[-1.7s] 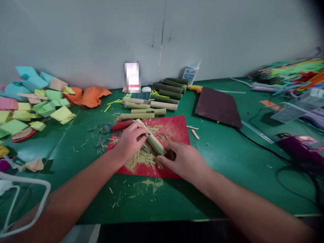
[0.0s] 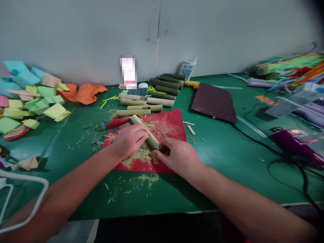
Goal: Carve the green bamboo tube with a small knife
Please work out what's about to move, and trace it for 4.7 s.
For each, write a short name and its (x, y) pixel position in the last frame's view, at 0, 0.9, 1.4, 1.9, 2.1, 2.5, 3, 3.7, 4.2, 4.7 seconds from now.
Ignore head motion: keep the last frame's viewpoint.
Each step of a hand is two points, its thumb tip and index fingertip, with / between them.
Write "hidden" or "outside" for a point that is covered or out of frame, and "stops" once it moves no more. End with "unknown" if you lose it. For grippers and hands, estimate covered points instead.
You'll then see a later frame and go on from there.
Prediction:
left hand: (152, 141)/(154, 141) (154, 144)/(155, 146) (155, 145)/(155, 148) (154, 142)/(153, 143) (151, 139)/(152, 139) (156, 147)/(156, 150) (148, 138)/(147, 141) (139, 125)/(139, 127) (148, 135)/(147, 138) (146, 132)/(144, 136)
right hand: (157, 152)/(164, 153) (157, 152)/(165, 152) (159, 152)/(164, 151) (157, 151)/(164, 151) (156, 150)/(161, 148) (156, 152)/(159, 149) (155, 150)/(160, 150) (157, 149)/(159, 141) (157, 150)/(160, 149) (157, 150)/(159, 150)

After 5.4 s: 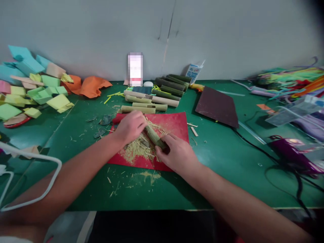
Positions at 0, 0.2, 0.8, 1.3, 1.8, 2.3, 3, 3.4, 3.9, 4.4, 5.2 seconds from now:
small worn sandpaper scrap: hidden hidden hidden (138, 128) (138, 129) (138, 129) (136, 128) (136, 128) (141, 134) (143, 141) (143, 133)
left hand: (150, 127)/(147, 132) (151, 129)/(148, 133) (145, 126)/(147, 125) (141, 129)/(145, 124) (143, 132)/(145, 124) (144, 127)/(146, 129) (144, 129)/(146, 125) (145, 128)/(146, 127) (148, 130)/(146, 134) (149, 134)/(147, 137) (151, 133)/(150, 136)

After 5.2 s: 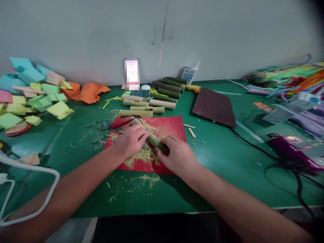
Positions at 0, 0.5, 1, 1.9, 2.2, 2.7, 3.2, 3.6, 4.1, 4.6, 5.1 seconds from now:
maroon sandpaper sheet with teal backing: (140, 94) (140, 94) (140, 94) (140, 94) (140, 94) (140, 94) (140, 94) (140, 94) (148, 91) (146, 98) (144, 111)
small worn sandpaper scrap: (141, 137) (142, 139) (144, 145) (141, 140) (144, 142) (146, 141) (139, 134) (129, 120) hidden hidden hidden
left hand: (148, 137)/(148, 140) (149, 138)/(149, 141) (150, 140)/(151, 141) (147, 136)/(148, 138) (150, 139)/(154, 136) (151, 139)/(154, 139) (145, 132)/(148, 129) (136, 120)/(136, 118) (149, 98)/(146, 94) (137, 81)/(139, 76) (125, 106)/(125, 99)
right hand: (159, 149)/(161, 149) (158, 149)/(162, 150) (158, 150)/(163, 151) (160, 149)/(162, 149) (160, 148)/(162, 148) (158, 149)/(162, 149) (159, 148)/(163, 148) (160, 144)/(163, 143) (162, 143)/(162, 143) (165, 141)/(164, 140) (165, 119)/(165, 113)

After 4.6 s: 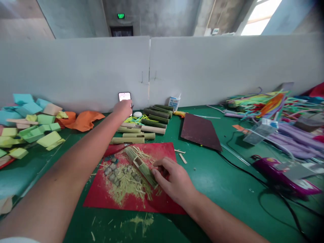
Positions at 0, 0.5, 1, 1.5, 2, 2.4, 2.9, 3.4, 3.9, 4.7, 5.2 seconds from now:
green bamboo tube with cut notch: (142, 166) (138, 181) stops
maroon sandpaper sheet with teal backing: (137, 126) (133, 142) (133, 142) (131, 146) (132, 148) (135, 147) (134, 148) (137, 147) (137, 148) (133, 147) (136, 148)
left hand: (129, 110)/(131, 105) (116, 137)/(117, 130) (124, 153)/(108, 138) (134, 164)/(132, 150) (131, 166)/(132, 159) (131, 162)/(132, 164) (132, 163)/(128, 172) (133, 161)/(124, 154) (138, 163)/(138, 165) (136, 161)/(136, 164) (135, 161)/(135, 166)
right hand: (156, 170)/(155, 169) (153, 149)/(154, 142) (145, 148)/(144, 148) (143, 157)/(145, 147) (142, 167)/(143, 162) (144, 163)/(147, 162) (144, 164)/(149, 168) (146, 160)/(154, 148) (145, 160)/(152, 147) (141, 163)/(144, 153) (140, 163)/(148, 169)

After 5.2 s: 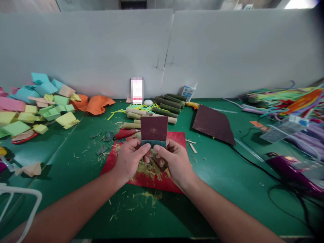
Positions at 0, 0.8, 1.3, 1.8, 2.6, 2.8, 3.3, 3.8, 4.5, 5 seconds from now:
maroon sandpaper sheet with teal backing: (154, 131) (150, 131) (146, 132) (151, 129) (151, 130) (150, 130) (140, 135) (143, 139) stops
left hand: (150, 144)/(149, 149) (153, 147)/(149, 149) (153, 148)/(149, 150) (148, 142)/(150, 149) (145, 139)/(143, 149) (147, 143)/(143, 151) (146, 142)/(144, 146) (148, 145)/(146, 145) (148, 141)/(146, 149) (149, 145)/(146, 161)
right hand: (156, 146)/(162, 153) (158, 145)/(163, 155) (157, 147)/(160, 154) (163, 142)/(164, 150) (158, 146)/(164, 154) (160, 144)/(164, 152) (156, 144)/(162, 155) (157, 146)/(160, 154) (156, 147)/(156, 156) (155, 149)/(153, 161)

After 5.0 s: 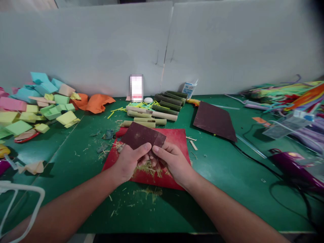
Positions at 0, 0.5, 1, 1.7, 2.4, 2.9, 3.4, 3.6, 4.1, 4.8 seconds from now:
green bamboo tube with cut notch: (156, 156) (156, 156) (156, 156) (156, 156) (156, 156) (149, 141) (152, 143) stops
maroon sandpaper sheet with teal backing: (143, 138) (143, 137) (141, 137) (124, 124) (124, 101) stops
narrow maroon and teal sandpaper strip: hidden hidden (157, 152) (171, 137) (160, 137) (132, 128) (135, 134) stops
left hand: (149, 142)/(146, 158) (148, 143)/(144, 162) (149, 142)/(150, 142) (132, 125)/(129, 137) (163, 141)/(161, 134) (131, 129)/(132, 129) (136, 135)/(142, 131) (138, 136)/(142, 131) (139, 136)/(144, 130) (140, 135)/(143, 133)
right hand: (154, 146)/(153, 158) (155, 149)/(156, 161) (157, 144)/(159, 156) (172, 130)/(174, 142) (160, 138)/(161, 141) (154, 152)/(161, 150) (156, 153)/(159, 151) stops

